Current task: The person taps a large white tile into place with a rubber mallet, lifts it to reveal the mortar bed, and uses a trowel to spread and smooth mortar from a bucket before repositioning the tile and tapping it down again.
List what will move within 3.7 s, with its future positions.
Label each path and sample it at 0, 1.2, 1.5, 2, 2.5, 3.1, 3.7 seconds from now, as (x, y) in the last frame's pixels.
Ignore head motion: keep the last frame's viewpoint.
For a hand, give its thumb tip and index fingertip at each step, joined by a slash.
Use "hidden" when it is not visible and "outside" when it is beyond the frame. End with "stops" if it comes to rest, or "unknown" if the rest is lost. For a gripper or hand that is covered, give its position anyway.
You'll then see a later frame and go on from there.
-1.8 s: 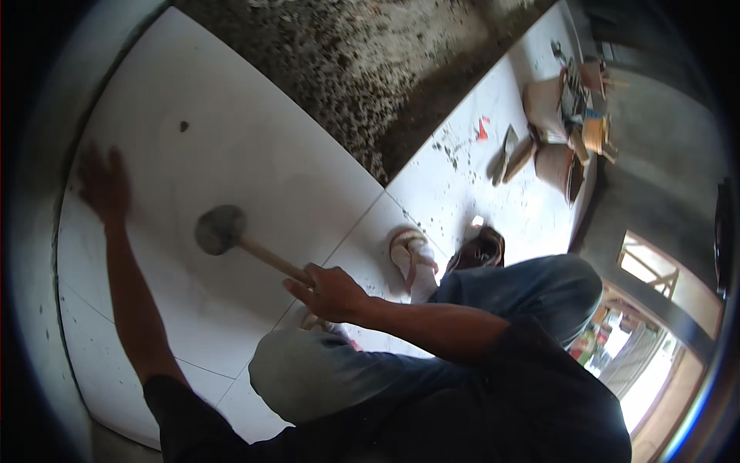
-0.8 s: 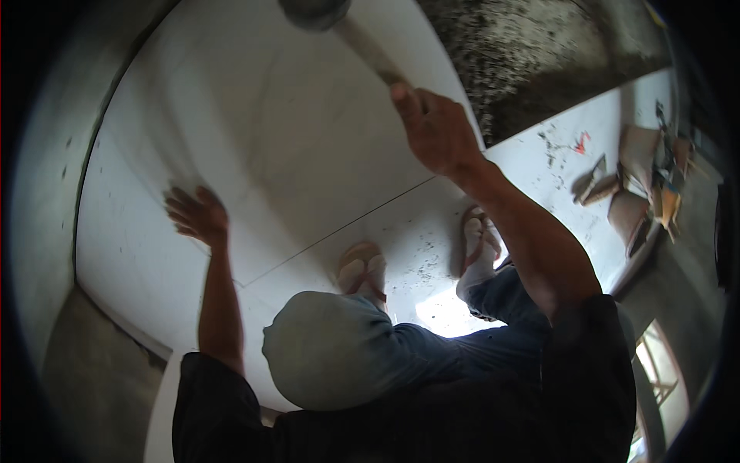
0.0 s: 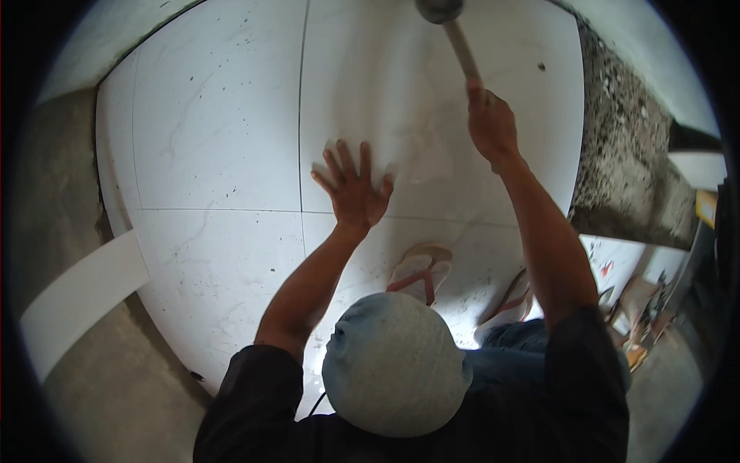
rubber mallet with wooden handle: (453, 32) outside (485, 12) (602, 253) (555, 310) (568, 299) (568, 299)
large white tile: (439, 104) (439, 104) (439, 104) (439, 104) (439, 104) (430, 81) (448, 88)
left hand: (389, 176)/(365, 144) outside (361, 4)/outside (452, 73)/(428, 40) (619, 183)/(626, 157) (349, 231)/(347, 210) (333, 214)/(336, 182)
right hand: (469, 90)/(473, 117) (485, 44)/(483, 71) (505, 50)/(504, 75) (591, 287)/(587, 298) (549, 320)/(561, 322) (549, 205)/(551, 212) (602, 207)/(585, 223)

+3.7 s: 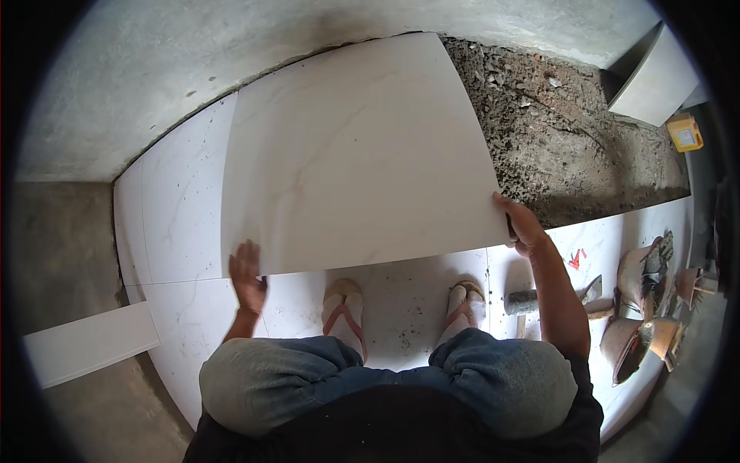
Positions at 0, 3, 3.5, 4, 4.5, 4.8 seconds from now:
large white tile: (358, 156) (435, 46) (614, 63) (614, 55) (616, 39) (580, 25)

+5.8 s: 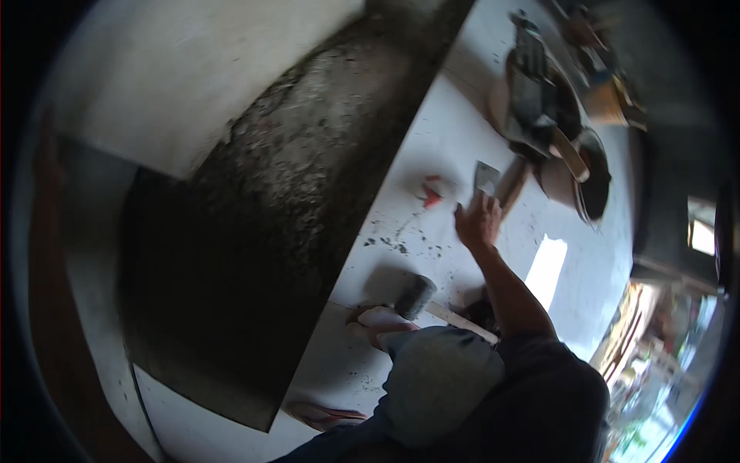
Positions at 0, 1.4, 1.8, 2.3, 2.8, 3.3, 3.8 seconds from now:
metal trowel with pale handle: (484, 189) (147, 423) (135, 409) (121, 380) (134, 404) (150, 418) (163, 399)
left hand: (50, 134)/(58, 130) (182, 384)/(172, 386) (187, 385)/(175, 387) unknown
right hand: (459, 209)/(478, 195) (179, 387)/(173, 378) (173, 381)/(168, 371) (140, 343)/(137, 334) (159, 356)/(156, 348) (171, 368)/(169, 361) (165, 357)/(157, 346)

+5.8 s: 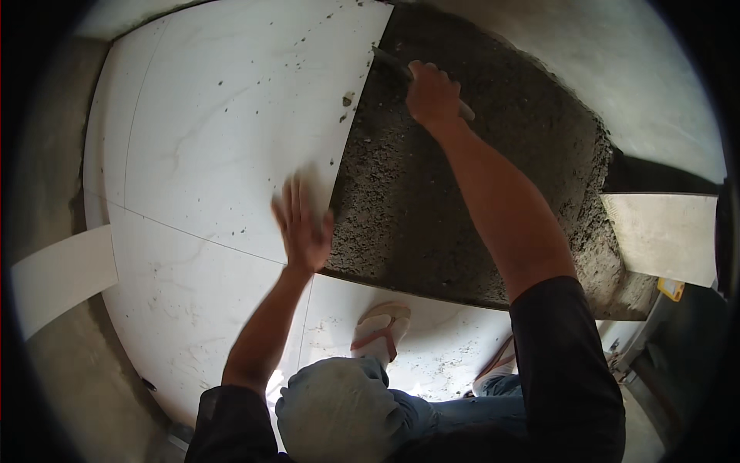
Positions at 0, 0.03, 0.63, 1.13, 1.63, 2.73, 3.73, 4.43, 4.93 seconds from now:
metal trowel with pale handle: (410, 75) (409, 77) (406, 96) (390, 140) (390, 147) (376, 201) (366, 239) (369, 223) (366, 243)
left hand: (330, 211)/(305, 180) (332, 193)/(307, 161) (380, 192)/(375, 156) (317, 179)/(300, 152) (320, 177)/(310, 151) (345, 247)/(335, 219) (347, 266)/(323, 240) (359, 273)/(323, 248) (377, 301)/(367, 271)
right hand: (423, 82)/(420, 67) (419, 85)/(416, 72) (410, 104)/(405, 93) (398, 145)/(390, 134) (398, 156)/(391, 143) (385, 204)/(376, 196) (375, 237)/(365, 230) (376, 236)/(367, 227) (374, 245)/(365, 238)

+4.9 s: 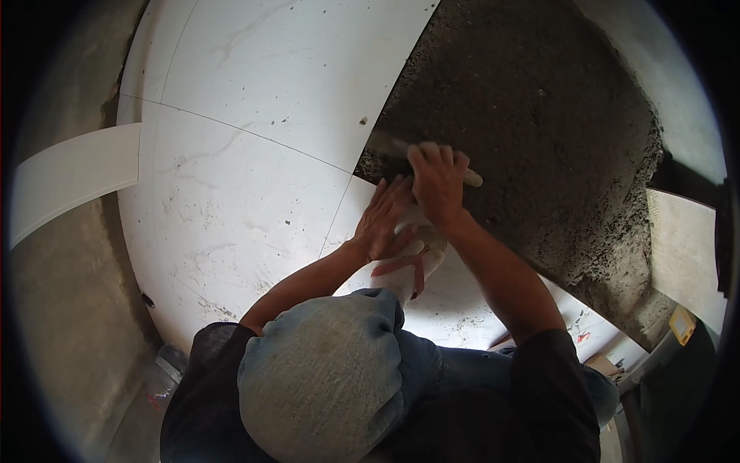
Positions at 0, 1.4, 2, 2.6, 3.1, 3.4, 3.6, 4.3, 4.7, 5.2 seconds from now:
metal trowel with pale handle: (416, 155) (397, 141) (391, 140) (396, 140) (431, 146) (469, 182) (486, 190) (515, 210) (467, 177) (503, 193)
left hand: (414, 225)/(411, 187) (383, 213)/(362, 180) (422, 248)/(424, 216) (388, 212)/(354, 182) (414, 216)/(373, 170) (415, 214)/(375, 166) (417, 215)/(387, 165) (397, 191)/(377, 159) (390, 189)/(369, 158) (429, 215)/(428, 180)
right hand: (424, 160)/(416, 149) (405, 141)/(392, 143) (396, 144)/(386, 146) (402, 145)/(394, 148) (438, 155)/(429, 155) (474, 190)/(464, 192) (487, 196)/(477, 197) (514, 217)/(504, 217) (469, 191)/(461, 192) (501, 207)/(496, 206)

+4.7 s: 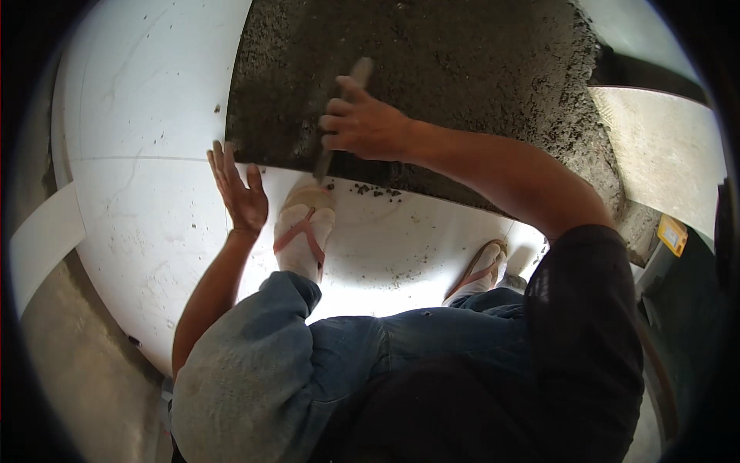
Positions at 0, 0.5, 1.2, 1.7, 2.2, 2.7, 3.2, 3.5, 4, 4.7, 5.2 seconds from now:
metal trowel with pale handle: (340, 124) (387, 127) (459, 138) (484, 174) (496, 175) (512, 183) (534, 188) (593, 173) (529, 181) (482, 86) (558, 201)
left hand: (256, 165)/(229, 143) (306, 176)/(290, 142) (452, 216)/(431, 194) (453, 263)/(445, 238) (456, 228)/(422, 205) (459, 226)/(427, 201) (487, 223)/(466, 187) (537, 190)/(541, 151) (252, 197)/(222, 171) (309, 130)/(283, 96) (341, 161)/(347, 116)
right hand: (346, 137)/(338, 141) (390, 143)/(382, 143) (460, 151)/(453, 151) (484, 184)/(480, 183) (499, 185)/(495, 185) (511, 194)/(508, 194) (535, 199)/(531, 200) (583, 186)/(581, 179) (537, 184)/(534, 175) (494, 92)/(493, 81) (561, 206)/(562, 202)

